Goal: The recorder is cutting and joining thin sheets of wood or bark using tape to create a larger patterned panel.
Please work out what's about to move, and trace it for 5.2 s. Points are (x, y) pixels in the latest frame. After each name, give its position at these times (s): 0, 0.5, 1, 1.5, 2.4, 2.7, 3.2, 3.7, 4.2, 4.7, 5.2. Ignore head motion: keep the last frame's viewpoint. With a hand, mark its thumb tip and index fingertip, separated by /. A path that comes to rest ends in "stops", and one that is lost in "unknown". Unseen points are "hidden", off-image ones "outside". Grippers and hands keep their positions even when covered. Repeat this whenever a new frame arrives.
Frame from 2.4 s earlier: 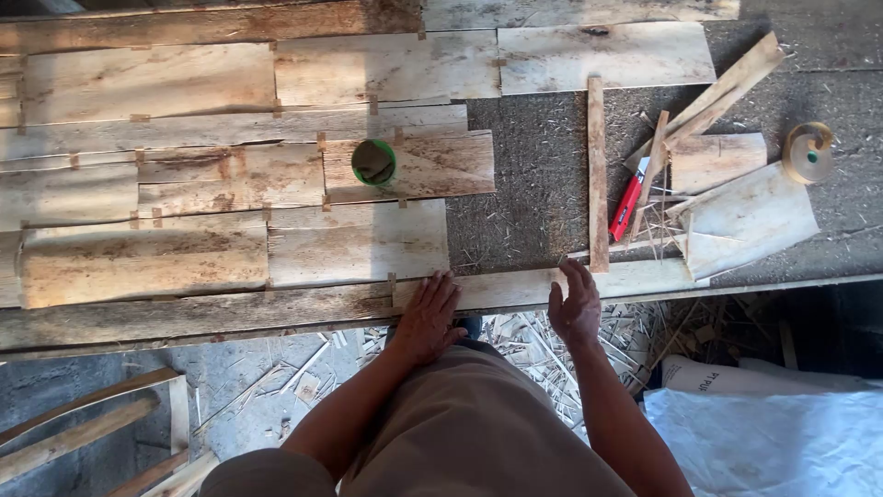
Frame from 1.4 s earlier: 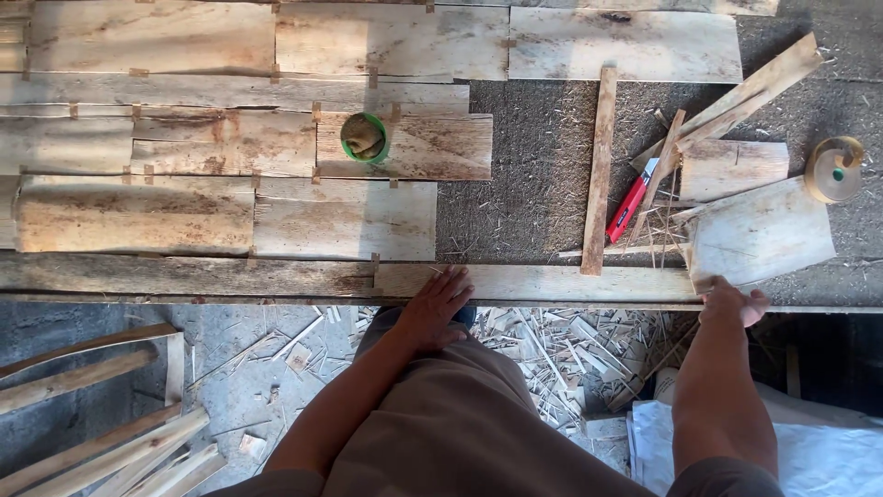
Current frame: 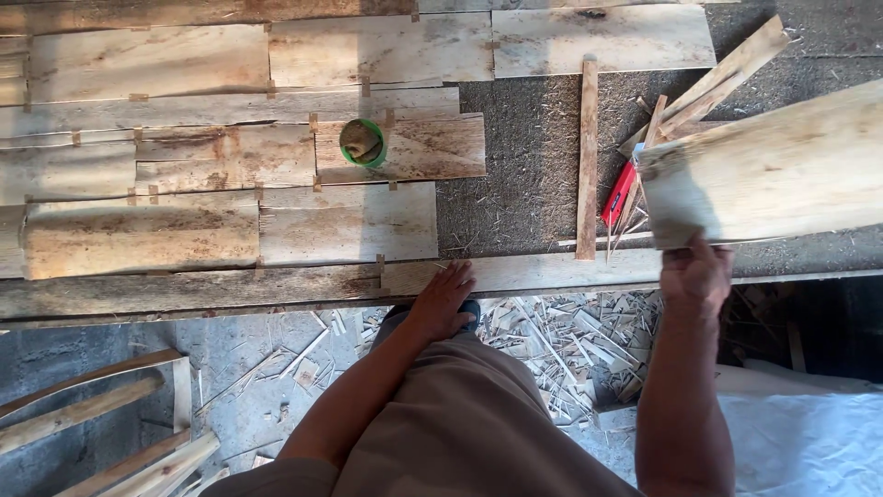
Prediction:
wide pale veneer sheet: (773, 168) (542, 186) (500, 213) (518, 221) (546, 193) (532, 198) (529, 198) (527, 198) (519, 200) stops
left hand: (471, 319)/(473, 279) (453, 227)/(457, 221) (427, 209)/(417, 200) (417, 223)/(419, 216) (416, 242)/(420, 228) (421, 250)/(431, 224) (423, 243)/(438, 221) (427, 242)/(441, 223) stops
right hand: (699, 231)/(715, 216) (519, 258)/(527, 243) (565, 254)/(560, 242) (629, 225)/(606, 221) (560, 236)/(561, 225) (551, 234)/(549, 226) (551, 233)/(551, 230) (547, 233)/(544, 238) (544, 237)/(544, 239) (552, 240)/(549, 243) (628, 223)/(629, 209)

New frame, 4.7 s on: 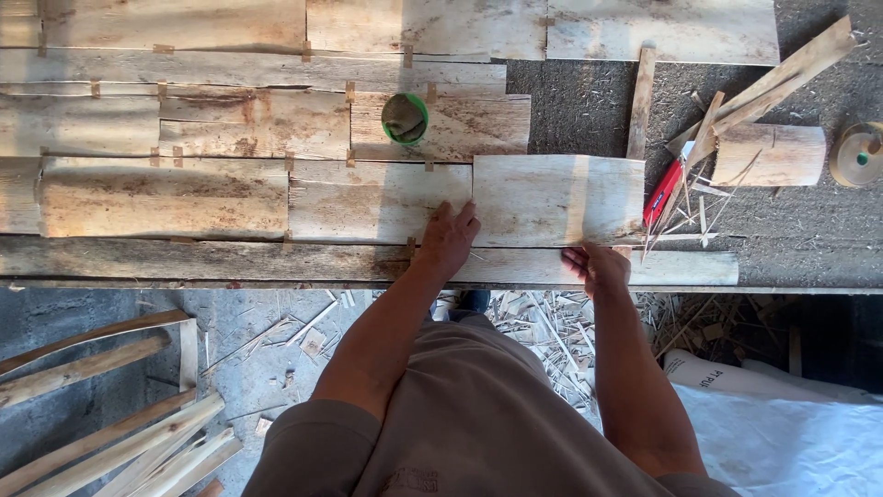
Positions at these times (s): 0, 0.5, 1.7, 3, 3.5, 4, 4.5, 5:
wide pale veneer sheet: (557, 202) (558, 200) (558, 203) (558, 203) (555, 200) (562, 195) (561, 156) (557, 162)
red utility knife: (665, 189) (665, 189) (685, 199) (717, 248) (738, 264) (745, 276) (745, 233) (637, 171)
long flat wooden slat: (640, 104) (640, 104) (640, 104) (705, 158) (761, 181) (754, 179) stops
left hand: (461, 237)/(471, 221) (464, 234)/(473, 219) (465, 238)/(478, 216) (471, 232)/(476, 224) (502, 172)/(510, 160) (510, 153)/(519, 147) (495, 174)/(493, 170) (514, 205)/(502, 196)
right hand: (585, 242)/(581, 245) (665, 233)/(668, 218) (671, 232)/(669, 222) (686, 262)/(687, 266) (709, 266)/(705, 272) (715, 276)/(718, 278) (714, 248)/(739, 250) (628, 199)/(645, 168)

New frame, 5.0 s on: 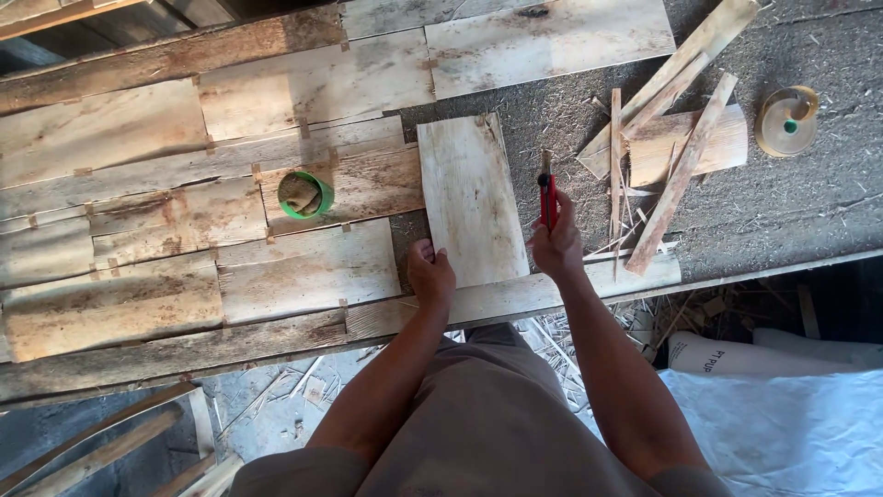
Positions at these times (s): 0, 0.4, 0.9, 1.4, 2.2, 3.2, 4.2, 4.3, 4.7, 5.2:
red utility knife: (548, 196) (504, 154) (501, 141) (498, 141) (501, 144) (503, 175) (512, 210) (512, 212) (514, 225) (517, 238)
left hand: (442, 249)/(430, 242) (496, 273)/(497, 221) (490, 275)/(494, 222) (486, 271)/(495, 222) (487, 268)/(496, 217) (487, 274)/(497, 220) stops
right hand: (545, 226)/(555, 191) (505, 188)/(517, 143) (498, 176)/(514, 130) (505, 185)/(508, 130) (496, 205)/(512, 141) (507, 214)/(513, 175) (524, 257)/(520, 208) (525, 258)/(520, 211) (523, 268)/(525, 226) (526, 281)/(528, 240)

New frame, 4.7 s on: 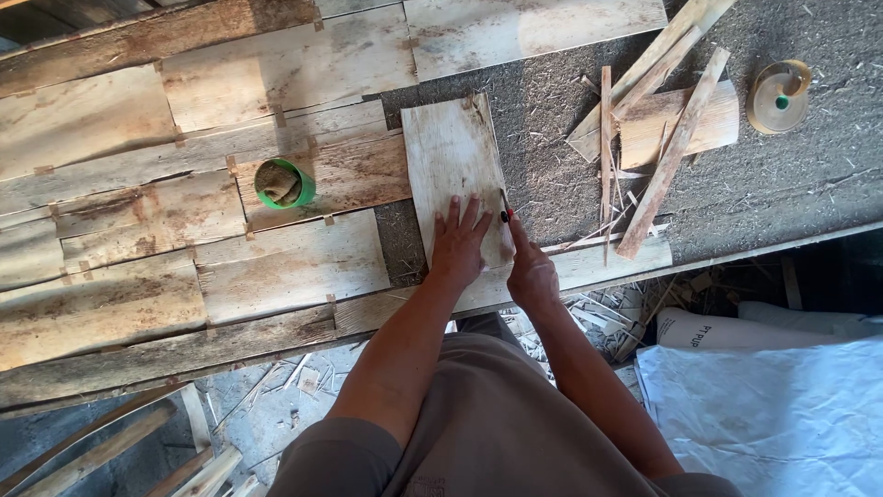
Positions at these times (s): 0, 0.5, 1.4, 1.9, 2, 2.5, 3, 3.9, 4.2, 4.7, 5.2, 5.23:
red utility knife: (506, 215) (510, 229) (516, 259) (517, 280) (518, 286) (522, 286) (502, 176) (490, 125) (490, 136) (501, 178) (533, 194) (535, 196)
left hand: (481, 266)/(489, 210) (483, 267)/(490, 210) (476, 261)/(489, 212) (476, 263)/(488, 216) (476, 262)/(488, 214) (479, 268)/(487, 215) (489, 282)/(490, 216) stops
right hand: (517, 259)/(518, 216) (520, 272)/(521, 231) (532, 313)/(530, 261) (534, 332)/(531, 279) (537, 342)/(532, 290) (540, 330)/(535, 289) (506, 205)/(508, 165) (498, 161)/(499, 117) (506, 183)/(499, 134) (516, 217)/(510, 177) (521, 236)/(518, 216) (517, 236)/(518, 219)

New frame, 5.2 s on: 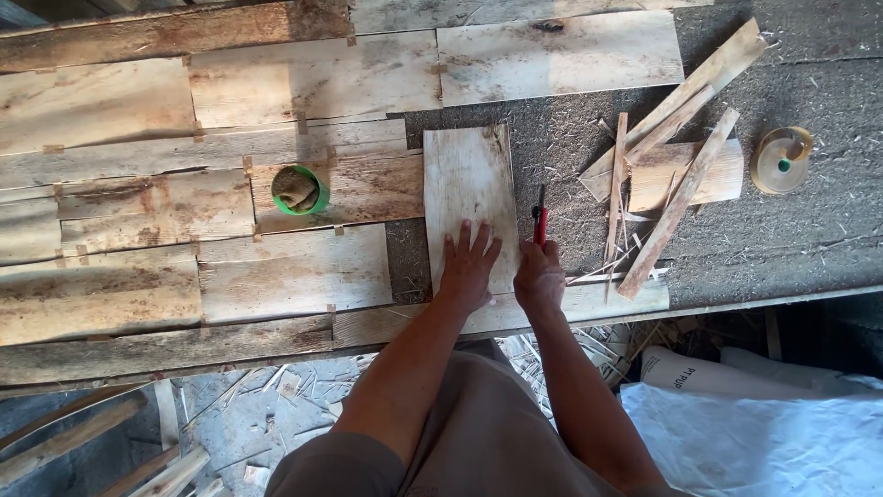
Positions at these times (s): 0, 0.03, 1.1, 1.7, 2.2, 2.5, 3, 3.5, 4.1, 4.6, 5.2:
red utility knife: (539, 221) (541, 223) (595, 213) (535, 203) (502, 151) (503, 149) (503, 146) (500, 145) (504, 188) (532, 238) (525, 244)
thin veneer sliver: (513, 200) (513, 200) (574, 181) (659, 179) stops
left hand: (489, 300)/(498, 236) (489, 300)/(498, 237) (482, 286)/(505, 240) (485, 302)/(495, 233) (485, 306)/(493, 233) (486, 303)/(494, 232) (488, 302)/(495, 231) (486, 300)/(495, 230) (483, 304)/(493, 234) (488, 299)/(488, 236) (431, 262)/(415, 256)
right hand: (524, 260)/(523, 241) (520, 260)/(523, 243) (573, 239)/(572, 233) (540, 235)/(538, 212) (508, 198)/(513, 147) (508, 197)/(514, 145) (506, 190)/(516, 144) (506, 188)/(511, 141) (505, 233)/(512, 186) (520, 274)/(517, 252) (506, 280)/(511, 256)

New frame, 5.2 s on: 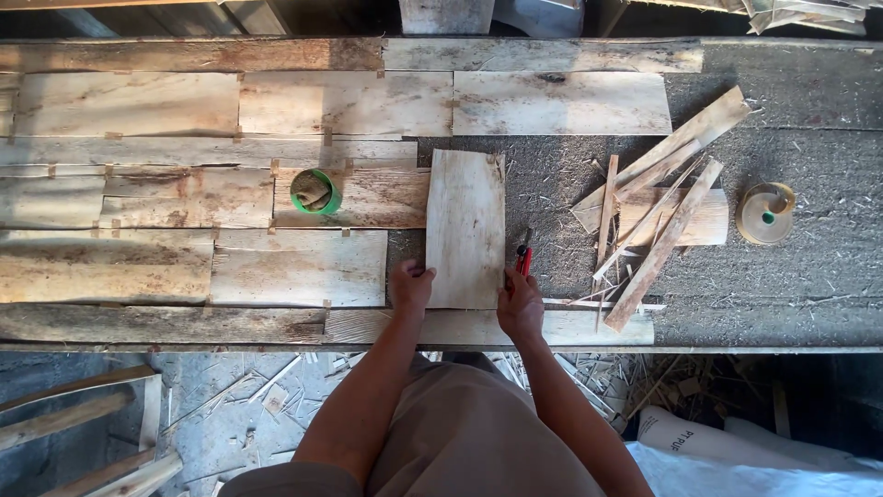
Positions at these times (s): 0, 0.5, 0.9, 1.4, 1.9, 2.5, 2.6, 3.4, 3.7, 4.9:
wide pale veneer sheet: (466, 229) (489, 230) (488, 262) (505, 247) (496, 247) (496, 248) (495, 248) (493, 246) (492, 247) (482, 246)
red utility knife: (523, 258) (582, 246) (597, 224) (610, 226) (595, 219) (594, 220) (594, 221) (592, 221) (589, 220) (584, 207)
left hand: (434, 270)/(419, 263) (440, 243)/(436, 243) (437, 237)/(436, 231) (381, 265)/(388, 245) (389, 272)/(404, 247) (386, 272)/(405, 246) (386, 271)/(405, 246) (388, 270)/(404, 246) (407, 277)/(404, 243) (403, 259)/(410, 239)
right hand: (502, 290)/(509, 269) (548, 267)/(559, 247) (573, 243)/(578, 234) (582, 238)/(585, 232) (568, 233)/(572, 229) (568, 235)/(571, 231) (568, 234)/(571, 230) (565, 235)/(570, 231) (563, 234)/(567, 231) (563, 230)/(563, 223)

